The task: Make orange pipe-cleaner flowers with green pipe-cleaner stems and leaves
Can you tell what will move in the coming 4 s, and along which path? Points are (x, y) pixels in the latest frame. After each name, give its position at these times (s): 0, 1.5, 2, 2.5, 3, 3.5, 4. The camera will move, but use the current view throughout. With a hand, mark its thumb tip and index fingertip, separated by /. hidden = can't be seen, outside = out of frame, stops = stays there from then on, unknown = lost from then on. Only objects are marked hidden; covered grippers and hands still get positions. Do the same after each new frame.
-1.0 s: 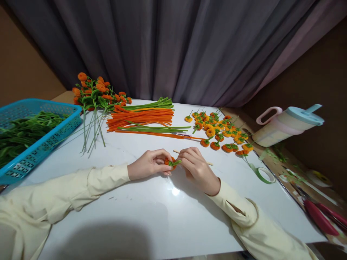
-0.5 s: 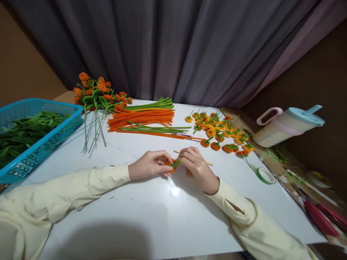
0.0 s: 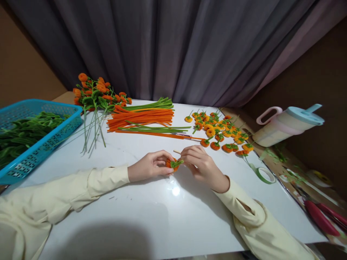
thin wooden stick: (192, 157) (192, 157) (192, 157) (192, 157) (192, 157) (186, 150) hidden
left hand: (174, 171)/(173, 163) (175, 170)/(170, 166) (175, 172)/(171, 167) (176, 172)/(170, 168) (175, 171)/(171, 167) (173, 165)/(174, 160) (172, 163)/(176, 159)
right hand: (185, 160)/(179, 165) (180, 162)/(178, 170) (182, 165)/(178, 171) (180, 165)/(177, 172) (181, 165)/(179, 171) (188, 152)/(183, 151) (188, 162)/(185, 161)

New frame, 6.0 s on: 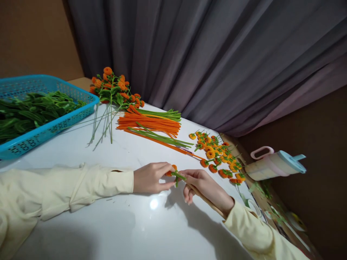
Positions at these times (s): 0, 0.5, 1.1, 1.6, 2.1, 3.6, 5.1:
orange pipe-cleaner flower with green stem: (174, 173) (173, 172) (176, 172) (175, 172) (179, 180) (178, 186) (182, 188)
thin wooden stick: (206, 200) (206, 202) (210, 203) (204, 201) (197, 199) stops
left hand: (174, 183)/(176, 177) (173, 179)/(175, 175) (172, 174)/(177, 177) (173, 173)/(176, 174) (173, 180)/(179, 180) (180, 179)/(177, 183) (183, 186)/(177, 185)
right hand: (178, 174)/(173, 178) (176, 173)/(170, 177) (183, 178)/(177, 178) (187, 170)/(186, 170) (184, 185)/(179, 188) (185, 187)/(184, 192) (190, 191)/(184, 194)

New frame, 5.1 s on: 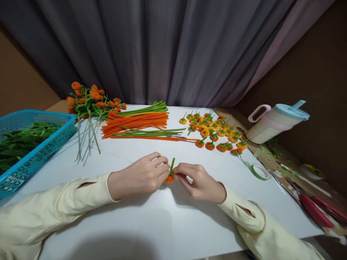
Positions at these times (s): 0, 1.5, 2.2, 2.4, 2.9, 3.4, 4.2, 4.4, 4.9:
orange pipe-cleaner flower with green stem: (170, 176) (166, 179) (164, 163) (163, 165) (167, 170) (168, 169) (167, 171) stops
left hand: (168, 173)/(166, 174) (159, 178)/(156, 183) (170, 167)/(170, 159) (166, 170)/(164, 160) (166, 176)/(165, 177) (170, 171)/(171, 166) (171, 167)/(168, 166) (171, 167)/(167, 166) (169, 172)/(169, 170)
right hand: (179, 175)/(174, 180) (171, 186)/(169, 183) (179, 166)/(175, 166) (173, 165)/(173, 172) (168, 173)/(173, 176) (172, 170)/(175, 174) (172, 174)/(174, 179) (170, 173)/(173, 176) (171, 174)/(173, 179)

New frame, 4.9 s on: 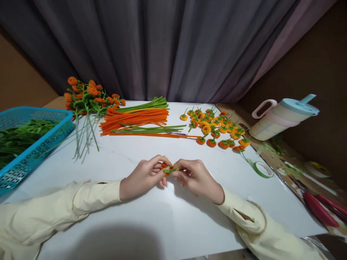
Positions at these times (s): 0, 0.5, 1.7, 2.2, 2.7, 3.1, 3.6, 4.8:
orange pipe-cleaner flower with green stem: (168, 169) (168, 166) (172, 161) (171, 164) (171, 165) (170, 164) (170, 171) (168, 173)
left hand: (170, 170)/(170, 167) (168, 168)/(167, 165) (168, 165)/(172, 167) (167, 161)/(167, 166) (168, 162)/(168, 168) (166, 160)/(167, 166) (171, 166)/(169, 171) (170, 179)/(174, 173)
right hand: (172, 171)/(174, 177) (169, 169)/(174, 174) (176, 168)/(175, 175) (169, 174)/(175, 167) (170, 171)/(171, 167) (172, 169)/(170, 165) (183, 166)/(173, 172) (185, 171)/(173, 178)

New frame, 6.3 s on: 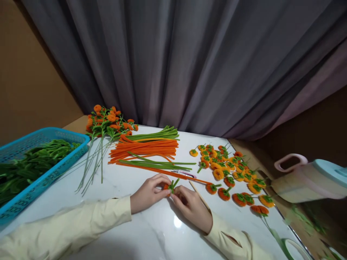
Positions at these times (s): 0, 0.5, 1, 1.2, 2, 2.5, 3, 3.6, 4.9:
right hand: (173, 194)/(174, 199) (173, 195)/(173, 201) (174, 194)/(174, 203) (175, 187)/(173, 200) (178, 193)/(177, 189) (178, 199)/(173, 193) (180, 193)/(175, 192) (178, 198)/(173, 202) (173, 191)/(177, 194)

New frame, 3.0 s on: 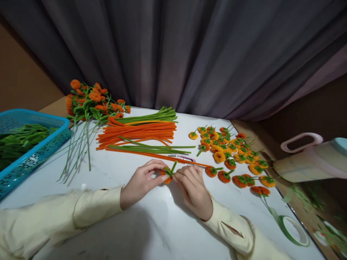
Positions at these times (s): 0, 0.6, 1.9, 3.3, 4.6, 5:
orange pipe-cleaner flower with green stem: (168, 175) (167, 176) (167, 175) (166, 179) (169, 183) (168, 185)
left hand: (168, 175)/(167, 172) (167, 179)/(169, 176) (167, 176)/(167, 172) (167, 184)/(171, 178) (167, 186)/(176, 178) (167, 186)/(176, 180)
right hand: (178, 179)/(172, 177) (176, 184)/(171, 188) (170, 178)/(174, 179) (176, 186)/(172, 186) (174, 186)/(176, 187) (177, 187)/(172, 190)

